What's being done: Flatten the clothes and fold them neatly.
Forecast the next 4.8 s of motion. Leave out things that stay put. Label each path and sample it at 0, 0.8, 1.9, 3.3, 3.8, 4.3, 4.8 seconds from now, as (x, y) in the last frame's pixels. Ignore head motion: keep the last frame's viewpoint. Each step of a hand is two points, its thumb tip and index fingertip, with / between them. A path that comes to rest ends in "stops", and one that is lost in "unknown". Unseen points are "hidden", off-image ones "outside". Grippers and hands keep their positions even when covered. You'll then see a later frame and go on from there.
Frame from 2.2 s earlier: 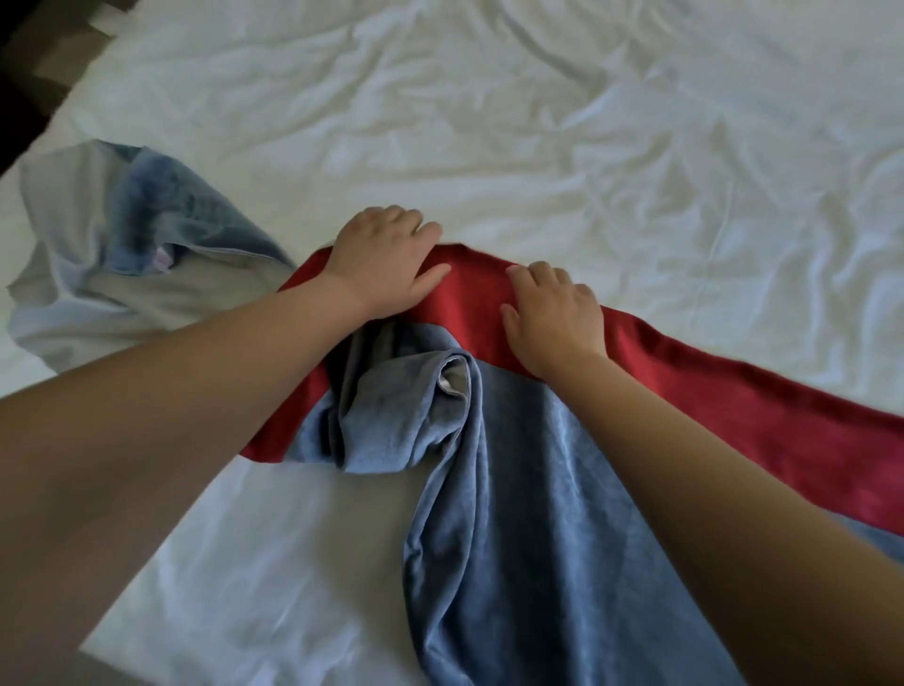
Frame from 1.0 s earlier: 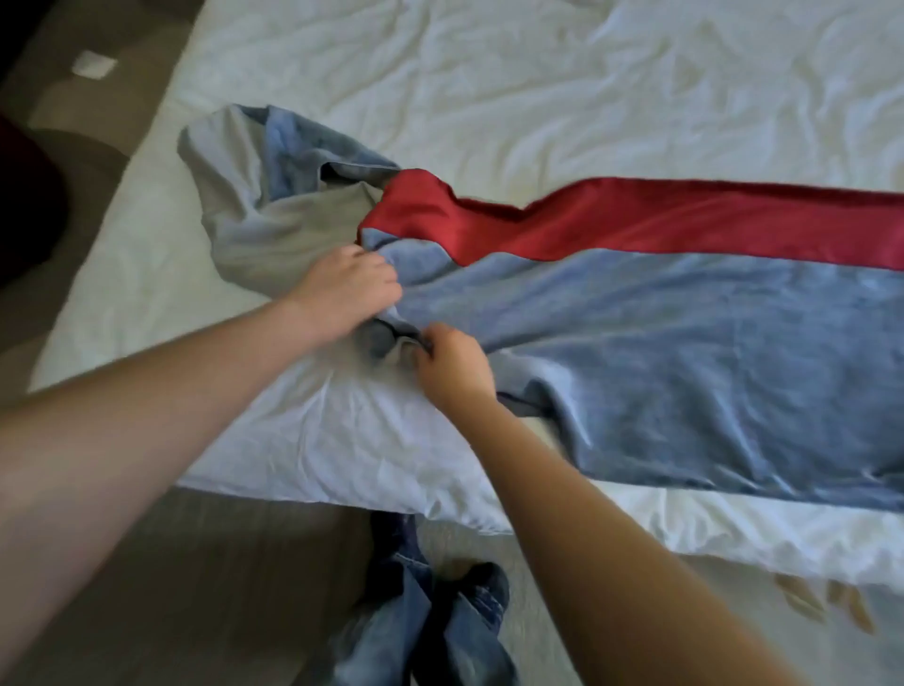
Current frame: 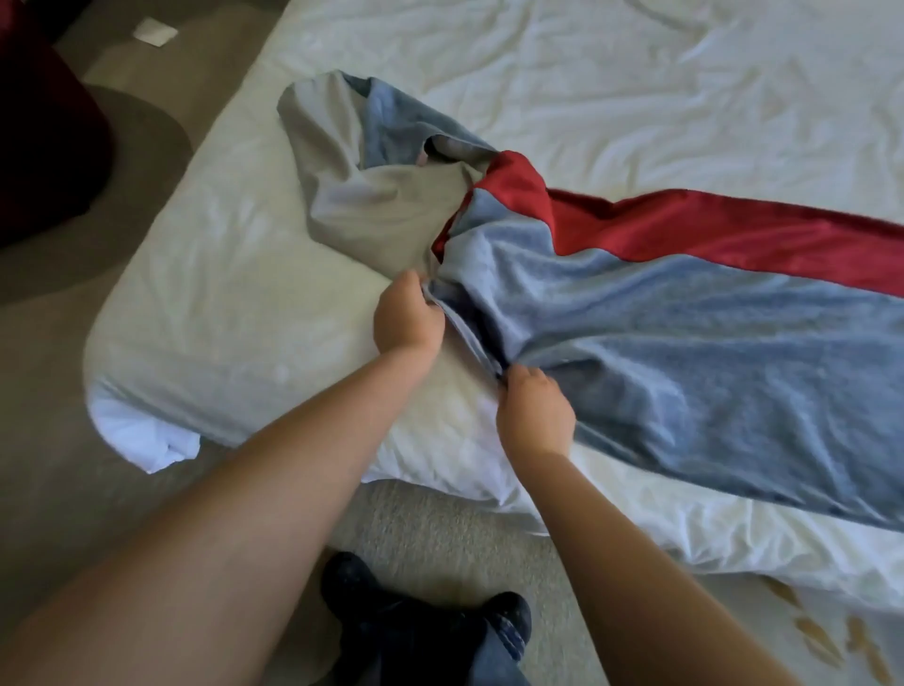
blue-grey bed runner with red stripe: (643, 318) (607, 312) (488, 271) (482, 240) (477, 218) (470, 215) (463, 208)
left hand: (420, 295)/(421, 289) (376, 307)/(378, 309) (362, 217)/(354, 170) (319, 141)/(308, 129) (401, 28)/(398, 28) (362, 82)/(334, 82) (398, 89)/(382, 72)
right hand: (517, 388)/(511, 382) (455, 387)/(444, 370) (429, 172)/(424, 153) (389, 162)/(388, 131) (529, 64)/(530, 55) (456, 49)/(466, 19) (433, 14)/(422, 12)

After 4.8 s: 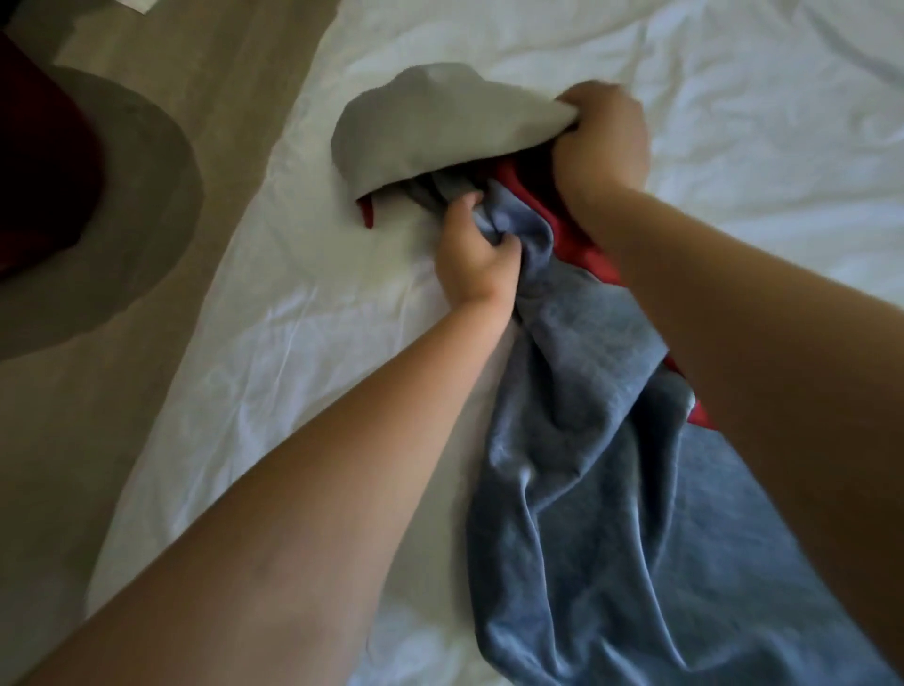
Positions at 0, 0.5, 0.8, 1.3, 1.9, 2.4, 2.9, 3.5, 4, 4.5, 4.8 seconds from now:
blue-grey bed runner with red stripe: (600, 438) (616, 461) (633, 479) (591, 470) (488, 485) (468, 471) (333, 434) (298, 431) (250, 425) (311, 427) (325, 439)
left hand: (504, 233)/(477, 200) (564, 286)/(595, 245) (527, 316)/(500, 275) (406, 291)/(415, 267) (247, 338)/(258, 349) (305, 252)/(274, 217) (4, 357)/outside (143, 414)/(123, 421) (42, 482)/(28, 435) (159, 506)/(144, 505) (170, 520)/(126, 514)
right hand: (577, 135)/(551, 117) (682, 276)/(700, 248) (577, 255)/(547, 183) (510, 241)/(488, 223) (386, 294)/(346, 292) (370, 255)/(390, 208) (217, 220)/(231, 216) (211, 311)/(226, 294) (131, 280)/(152, 287) (292, 254)/(291, 230) (301, 232)/(296, 223)

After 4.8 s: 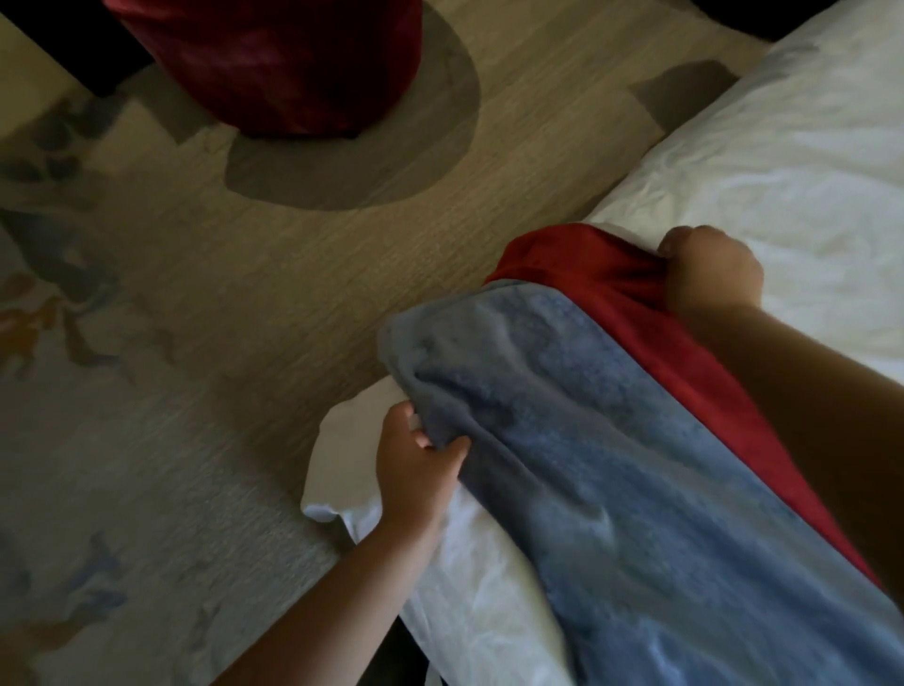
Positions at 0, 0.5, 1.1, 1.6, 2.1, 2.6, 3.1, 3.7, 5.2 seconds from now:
blue-grey bed runner with red stripe: (629, 453) (652, 477) (712, 513) (671, 536) (659, 529) (673, 538) (664, 544) (653, 525) (658, 519)
left hand: (465, 437)/(432, 410) (452, 452)/(444, 456) (481, 441)/(501, 391) (400, 454)/(404, 459) (387, 466)/(390, 458) (396, 495)/(397, 480) (340, 452)/(344, 465) (306, 429)/(317, 420) (620, 225)/(653, 212)
right hand: (690, 261)/(678, 248) (634, 296)/(629, 258) (519, 529)/(557, 507) (538, 540)/(544, 540) (494, 549)/(498, 548) (484, 585)/(489, 601) (477, 589)/(478, 576) (431, 611)/(436, 598) (825, 375)/(818, 365)

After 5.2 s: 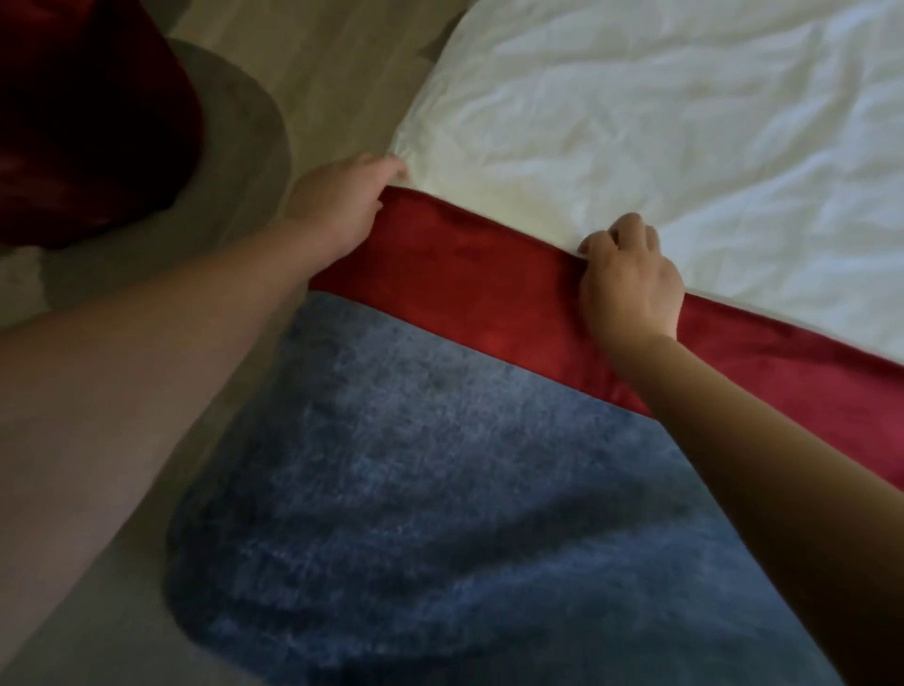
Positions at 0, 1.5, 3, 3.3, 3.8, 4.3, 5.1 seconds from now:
blue-grey bed runner with red stripe: (530, 467) (552, 439) (777, 506) (789, 504) (848, 619) (793, 610) outside
left hand: (372, 200)/(400, 174) (478, 164)/(492, 158) (825, 279)/(807, 277) (847, 282)/(822, 265) outside/(899, 401) outside/(672, 681) outside
right hand: (608, 265)/(603, 256) (717, 233)/(703, 232) outside outside outside outside outside

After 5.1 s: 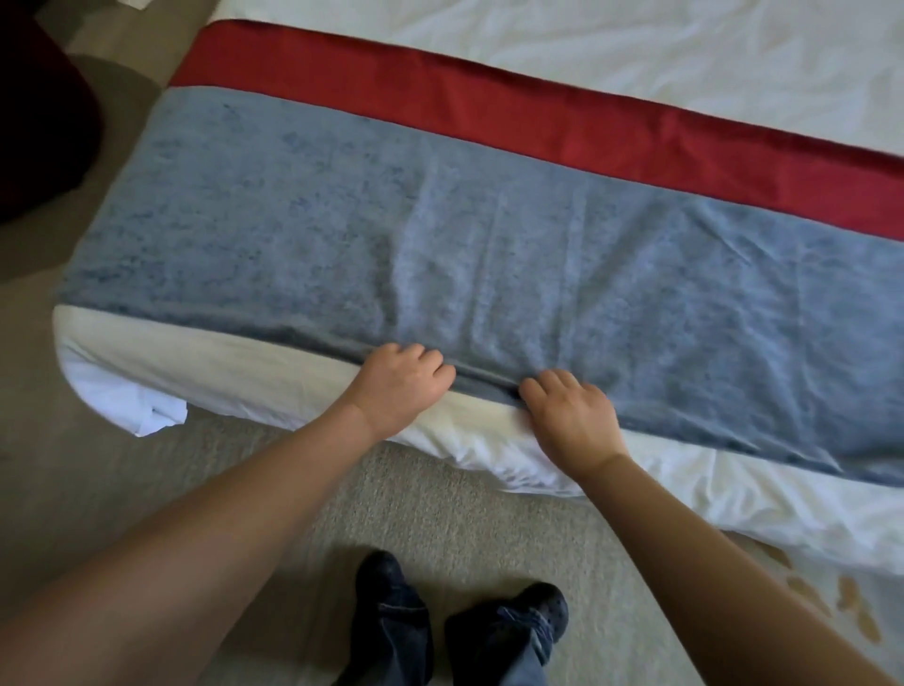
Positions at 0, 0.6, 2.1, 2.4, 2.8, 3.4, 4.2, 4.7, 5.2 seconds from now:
blue-grey bed runner with red stripe: (516, 248) (646, 276) (506, 240) (516, 229) (540, 240) (688, 280) (807, 308) (821, 311) (863, 302)
left hand: (397, 389)/(417, 393) (596, 440)/(603, 442) (478, 63)/(476, 66) (436, 60)/(438, 57) (454, 61)/(463, 59) (721, 120)/(716, 121) (812, 148)/(803, 152) (890, 155)/(864, 157) (892, 163)/(884, 164)
right hand: (554, 422)/(541, 410) (730, 478)/(723, 458) (572, 86)/(575, 89) (633, 103)/(637, 104) (656, 108)/(662, 109) (785, 132)/(788, 134) (886, 158)/(887, 171) outside outside

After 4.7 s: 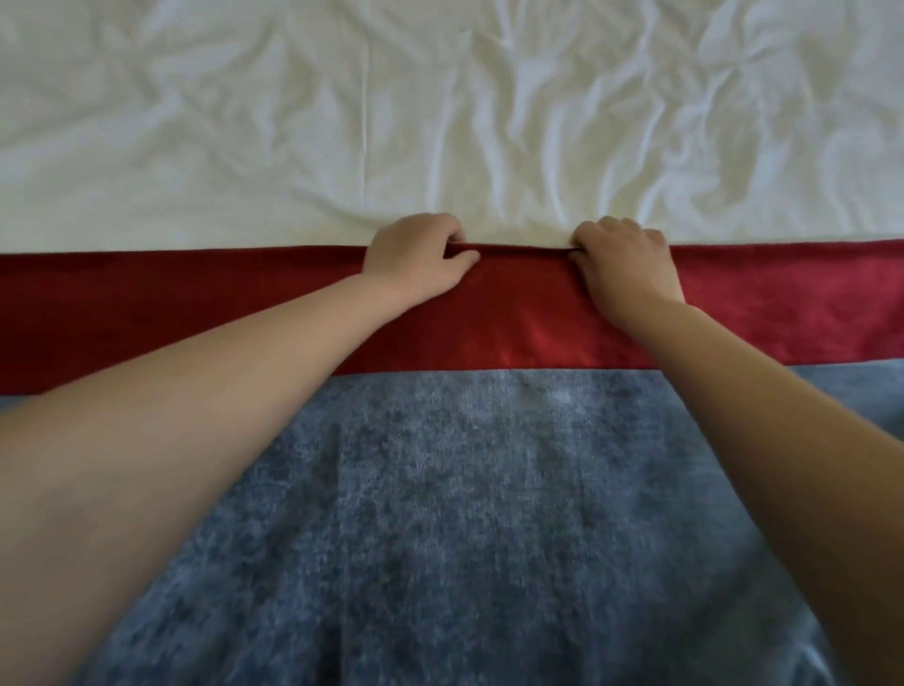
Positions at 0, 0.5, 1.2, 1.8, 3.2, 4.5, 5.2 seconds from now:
blue-grey bed runner with red stripe: (466, 460) (533, 419) (725, 405) (794, 399) (881, 399) outside outside
left hand: (477, 246)/(460, 246) (510, 237)/(507, 236) (681, 232)/(669, 236) (785, 228)/(768, 231) outside/(903, 229) outside outside
right hand: (577, 244)/(584, 243) (584, 227)/(582, 239) (743, 234)/(745, 240) (859, 221)/(855, 227) outside outside outside

